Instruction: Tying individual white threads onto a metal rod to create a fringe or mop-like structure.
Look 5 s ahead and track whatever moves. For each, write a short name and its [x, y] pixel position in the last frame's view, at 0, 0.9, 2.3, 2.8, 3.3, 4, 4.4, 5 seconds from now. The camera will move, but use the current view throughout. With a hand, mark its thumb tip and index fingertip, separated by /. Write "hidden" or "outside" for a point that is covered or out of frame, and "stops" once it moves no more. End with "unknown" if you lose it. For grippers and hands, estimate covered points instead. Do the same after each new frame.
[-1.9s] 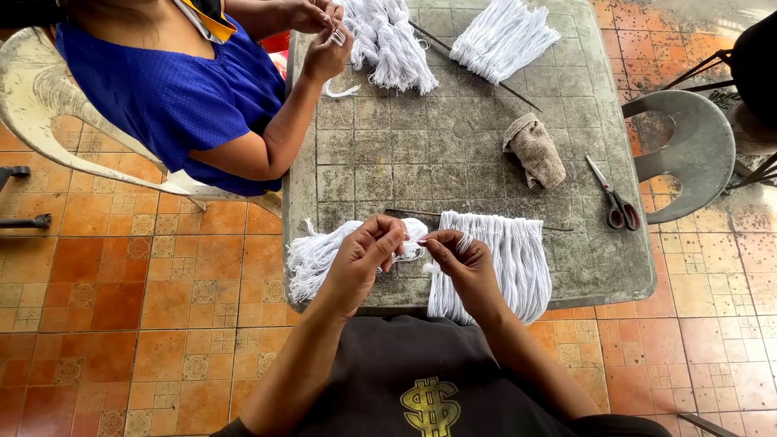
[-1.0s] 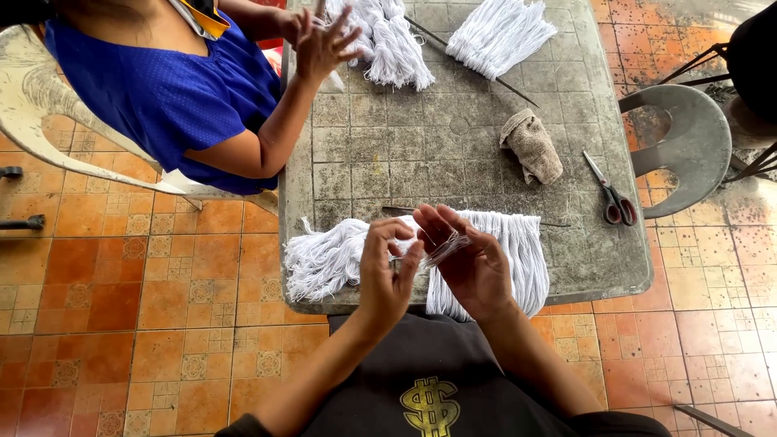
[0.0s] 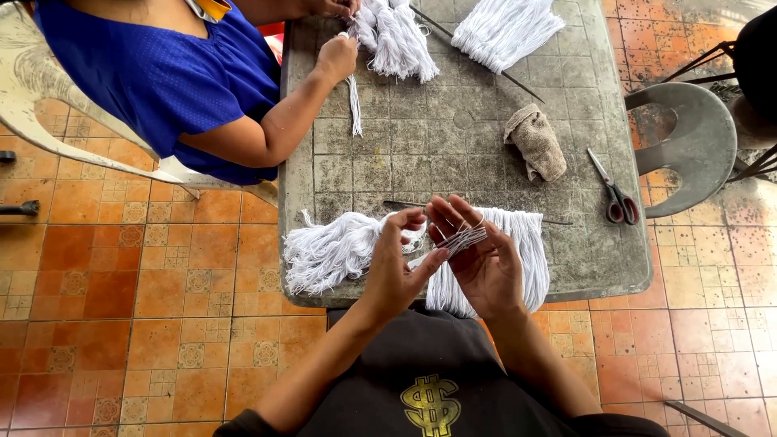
small bunch of white threads: [459, 240] [451, 246] [456, 243] [472, 244] [510, 224] [456, 222] [473, 216] [443, 297]
left hand: [445, 253]/[419, 217] [389, 233]/[389, 232] [385, 230]/[384, 232] [380, 220]/[381, 222] [426, 206]/[441, 193] [422, 225]/[427, 214] [389, 220]/[388, 205] [400, 193]/[412, 204]
right hand: [491, 226]/[452, 197] [409, 237]/[410, 233] [413, 228]/[414, 231] [510, 248]/[508, 255] [486, 230]/[482, 232] [432, 242]/[438, 247] [434, 223]/[435, 224] [424, 318]/[432, 324]

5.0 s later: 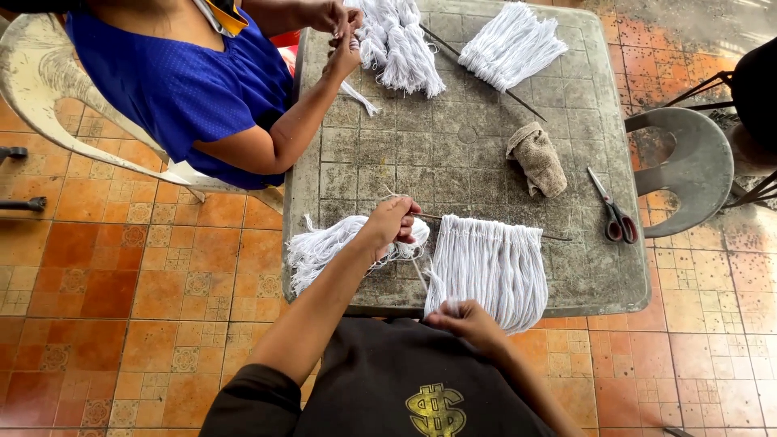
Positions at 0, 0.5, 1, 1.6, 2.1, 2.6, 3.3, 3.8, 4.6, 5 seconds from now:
small bunch of white threads: [444, 301] [448, 263] [453, 253] [452, 240] [480, 263] [444, 271] [440, 271] [444, 269] [451, 269] [458, 273]
left hand: [407, 199]/[418, 210] [448, 252]/[441, 263] [426, 275]/[424, 293] [409, 268]/[415, 289] [404, 251]/[414, 268] [430, 273]/[422, 291] [417, 285]/[404, 302] [411, 298]/[406, 314] [409, 309]/[402, 328] [398, 302]/[407, 296]
right hand: [425, 321]/[432, 328] [456, 245]/[445, 240] [462, 232]/[453, 231] [451, 231]/[444, 239] [507, 251]/[485, 233] [430, 264]/[422, 266] [452, 252]/[433, 245] [463, 246]/[444, 239] [477, 241]/[458, 235] [494, 236]/[483, 231]

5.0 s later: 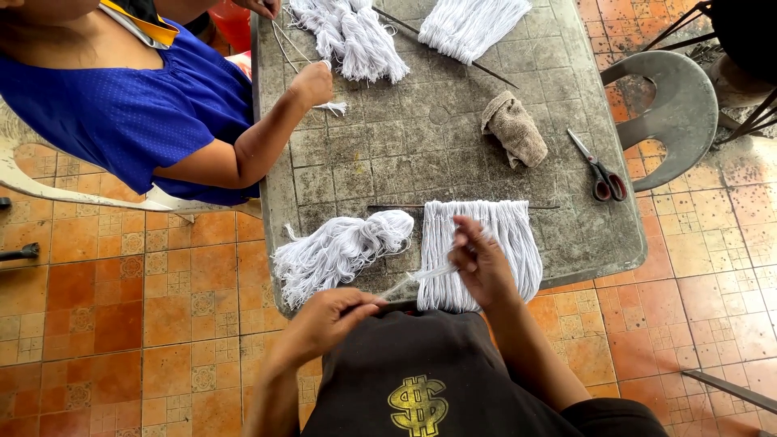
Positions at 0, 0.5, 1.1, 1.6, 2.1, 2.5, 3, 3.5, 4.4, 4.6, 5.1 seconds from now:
small bunch of white threads: [435, 271] [492, 230] [390, 231] [398, 238] [412, 236] [414, 241] [413, 242] [415, 250] [409, 244] [407, 245] [508, 231]
left hand: [375, 311]/[385, 303] [307, 248]/[307, 248] [373, 270]/[374, 273] [355, 247]/[357, 246] [372, 239]/[371, 244] [382, 244]/[380, 239] [357, 233]/[361, 241] [367, 246]/[367, 252] [400, 253]/[395, 253] [414, 263]/[372, 225] [363, 245]/[364, 241]
right hand: [468, 226]/[456, 221] [470, 229]/[477, 204] [339, 253]/[335, 244] [376, 243]/[380, 242] [379, 243]/[385, 242] [397, 237]/[395, 239] [399, 238]/[394, 245] [391, 247]/[388, 247] [430, 227]/[394, 211] [432, 217]/[410, 221] [580, 199]/[572, 195]

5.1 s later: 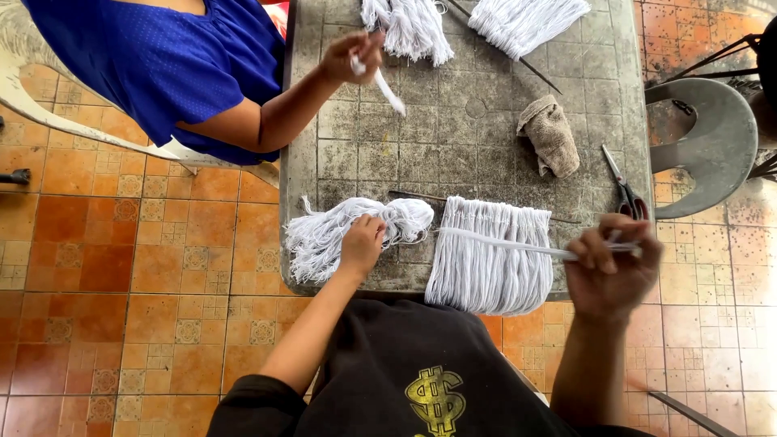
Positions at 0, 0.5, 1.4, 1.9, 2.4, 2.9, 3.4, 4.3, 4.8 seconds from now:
small bunch of white threads: [559, 251] [456, 235] [438, 234] [519, 265] [520, 232] [491, 239] [478, 228] [467, 280] [454, 273]
left hand: [382, 232]/[383, 228] [392, 226]/[391, 219] [370, 226]/[377, 219] [364, 221]/[370, 208] [458, 229]/[477, 212] [453, 230]/[462, 216] [428, 234]/[436, 220] [397, 200]/[413, 201] [443, 269]/[437, 279]
right hand: [644, 232]/[642, 227] [409, 231]/[408, 221] [385, 230]/[387, 227] [539, 299]/[543, 305] [483, 237]/[483, 232] [450, 257]/[450, 245] [435, 254]/[443, 233] [454, 301]/[458, 301] [455, 250]/[445, 251]

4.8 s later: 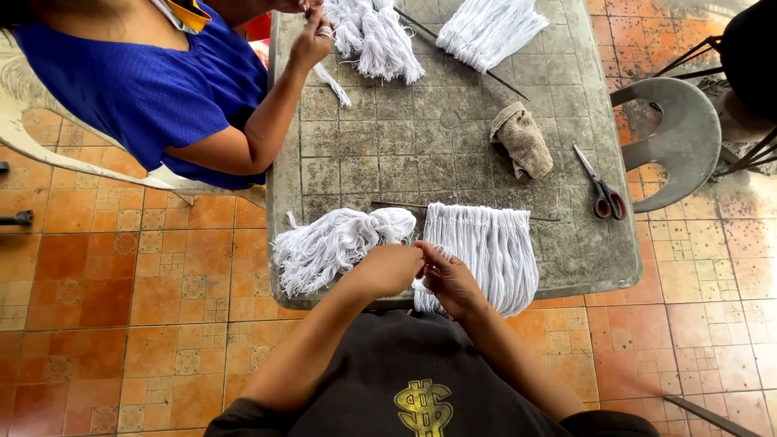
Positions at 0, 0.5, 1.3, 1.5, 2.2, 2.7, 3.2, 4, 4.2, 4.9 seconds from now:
small bunch of white threads: [427, 267] [430, 245] [419, 263] [418, 264] [445, 257] [502, 216] [414, 224] [416, 238] [423, 240] [429, 249]
left hand: [416, 264]/[413, 276] [394, 280]/[386, 303] [424, 235]/[425, 238] [401, 236]/[402, 212] [396, 263]/[408, 269] [351, 221]/[353, 221] [371, 236]/[368, 235] [376, 247]/[383, 239] [382, 247]/[385, 230] [369, 231]/[378, 238]
right hand: [426, 244]/[417, 247] [438, 232]/[430, 232] [397, 277]/[416, 298] [395, 270]/[415, 296] [443, 221]/[442, 233] [470, 219]/[496, 190] [384, 237]/[386, 229] [402, 245]/[405, 243] [394, 245]/[399, 239] [412, 231]/[408, 228]

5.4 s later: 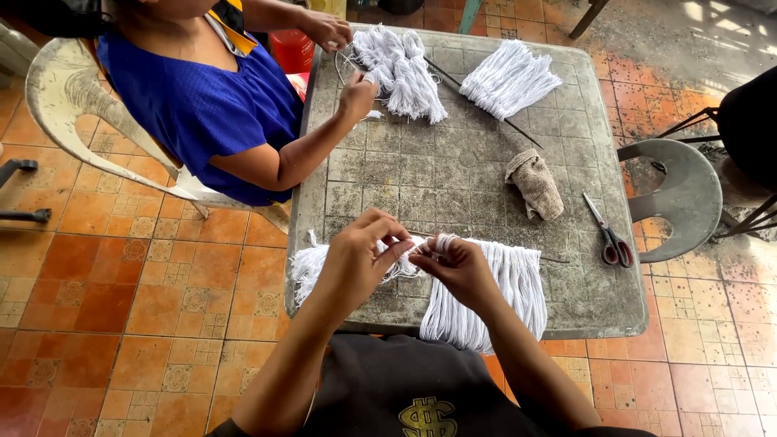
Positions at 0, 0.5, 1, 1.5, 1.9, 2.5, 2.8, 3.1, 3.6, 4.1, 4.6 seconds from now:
small bunch of white threads: [437, 246] [453, 239] [469, 235] [454, 226] [391, 183] [132, 338] [153, 268] [171, 233] [102, 204] [24, 184] [68, 183]
left hand: [408, 242]/[408, 242] [433, 288]/[432, 296] [391, 269]/[404, 287] [360, 292]/[374, 309] [230, 315]/[257, 317] [92, 332]/[78, 361] [116, 295]/[133, 288] [120, 244]/[100, 264] [57, 195]/[18, 213] [6, 173]/outside [33, 161]/[7, 173]
right hand: [412, 258]/[413, 255] [420, 255]/[420, 253] [461, 213]/[456, 216] [438, 199]/[441, 210] [389, 149]/[397, 166] [123, 328]/[136, 338] [140, 312]/[151, 288] [170, 250]/[167, 249] [177, 169]/[137, 188] [63, 151]/[23, 153] [86, 178]/[82, 185]

